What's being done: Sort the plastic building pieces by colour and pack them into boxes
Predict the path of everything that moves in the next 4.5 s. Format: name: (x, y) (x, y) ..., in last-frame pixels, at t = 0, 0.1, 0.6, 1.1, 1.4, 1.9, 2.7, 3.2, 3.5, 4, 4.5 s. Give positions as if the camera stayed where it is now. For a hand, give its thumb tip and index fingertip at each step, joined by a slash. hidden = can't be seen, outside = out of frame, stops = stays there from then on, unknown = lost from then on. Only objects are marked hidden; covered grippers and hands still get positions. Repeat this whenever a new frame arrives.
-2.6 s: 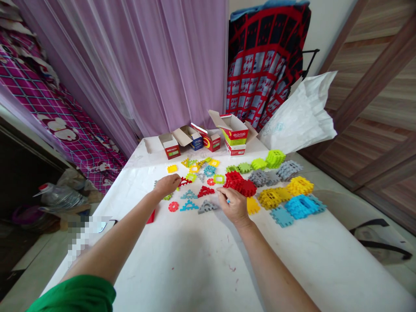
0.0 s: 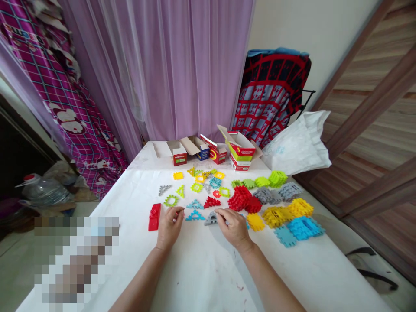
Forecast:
lime green square frame piece: (197, 187) (197, 187) (195, 190) (192, 193) (191, 195) (188, 205) (188, 206) (192, 222) (216, 200) (288, 169) (279, 172)
left hand: (182, 211)/(184, 211) (182, 211)/(184, 211) (182, 210)/(183, 209) (183, 209)/(182, 207) (181, 206)/(182, 205) (182, 208)/(182, 210) (185, 209)/(184, 209) (190, 215)/(192, 216) (186, 212)/(191, 212) (186, 211)/(188, 213) (185, 211)/(185, 213)
right hand: (220, 212)/(213, 211) (216, 206)/(210, 205) (192, 192)/(194, 190) unknown

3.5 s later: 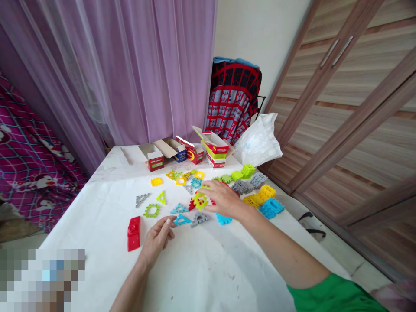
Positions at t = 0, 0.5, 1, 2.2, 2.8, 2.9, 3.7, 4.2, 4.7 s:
lime green square frame piece: (200, 201) (255, 162) (249, 165) hidden hidden hidden hidden hidden hidden
lime green square frame piece: (152, 211) (152, 211) (152, 211) (152, 211) (159, 206) (164, 205) (164, 206) (171, 187) (217, 180)
left hand: (172, 219)/(176, 218) (171, 219)/(172, 220) (170, 219)/(170, 221) (155, 215)/(162, 229) (152, 215)/(160, 229) stops
right hand: (206, 206)/(199, 192) (258, 166)/(252, 158) (255, 167)/(248, 162) (166, 205)/(156, 205) (162, 200)/(162, 202) (168, 197)/(167, 200) (165, 213)/(168, 203) (177, 195)/(173, 185) (226, 181)/(217, 177)

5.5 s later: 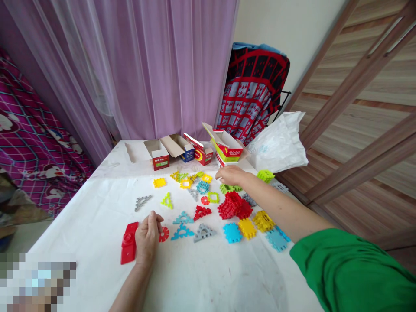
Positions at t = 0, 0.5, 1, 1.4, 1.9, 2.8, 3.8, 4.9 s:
lime green square frame piece: (214, 197) (214, 197) (197, 197) (177, 200) (173, 205) (180, 187) (263, 167) (261, 177)
right hand: (222, 181)/(216, 181) (216, 196)/(213, 194) (197, 199)/(198, 200) (189, 189)/(185, 191) (175, 213)/(172, 198) (184, 187)/(183, 185) (261, 173)/(266, 163) (258, 165)/(257, 161)

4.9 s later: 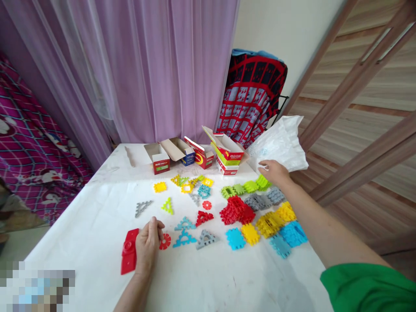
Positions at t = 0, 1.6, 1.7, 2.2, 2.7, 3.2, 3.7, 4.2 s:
yellow square frame piece: (187, 188) (192, 209) stops
lime green triangle piece: (184, 181) (178, 204) stops
yellow triangle piece: (176, 180) (172, 199) stops
yellow triangle piece: (195, 182) (195, 182) (195, 182) (195, 182) (195, 182) (192, 183) (175, 186) (175, 186)
grey toothed piece: hidden hidden hidden hidden (198, 178) (196, 183) (188, 184) (196, 179)

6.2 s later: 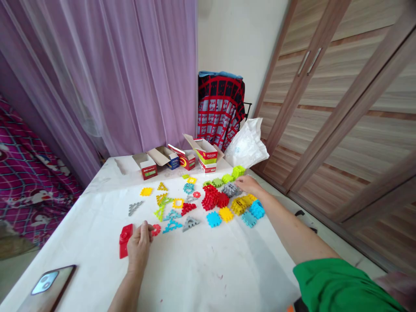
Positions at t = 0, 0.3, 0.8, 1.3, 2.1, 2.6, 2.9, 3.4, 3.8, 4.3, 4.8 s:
grey toothed piece: (235, 185) (233, 185) (237, 183) (248, 178) hidden hidden hidden hidden hidden hidden hidden
right hand: (234, 183)/(234, 185) (232, 190)/(233, 182) (238, 184)/(240, 178) (250, 179)/(251, 175) (233, 179)/(232, 175) (216, 201)/(198, 187) (217, 197)/(202, 192) (196, 203)/(186, 202) (189, 214)/(181, 212) (193, 218)/(184, 215) (178, 207)/(177, 202)

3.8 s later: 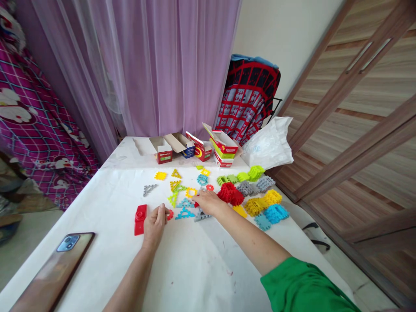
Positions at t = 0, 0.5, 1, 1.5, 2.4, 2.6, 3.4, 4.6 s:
yellow square frame piece: (192, 192) (192, 192) (189, 192) (187, 189) (182, 209) (178, 206) (185, 205) (238, 191)
left hand: (164, 204)/(168, 215) (163, 204)/(168, 215) (163, 203)/(167, 214) (165, 203)/(167, 206) (177, 208)/(175, 212) (175, 207)/(172, 211) (173, 206)/(175, 209) (177, 209)/(176, 212)
right hand: (202, 205)/(194, 202) (205, 209)/(196, 205) (191, 196)/(190, 191) (186, 197)/(185, 189) (183, 203)/(180, 198) (185, 208)/(184, 199) (187, 215)/(189, 203) (239, 199)/(243, 189)

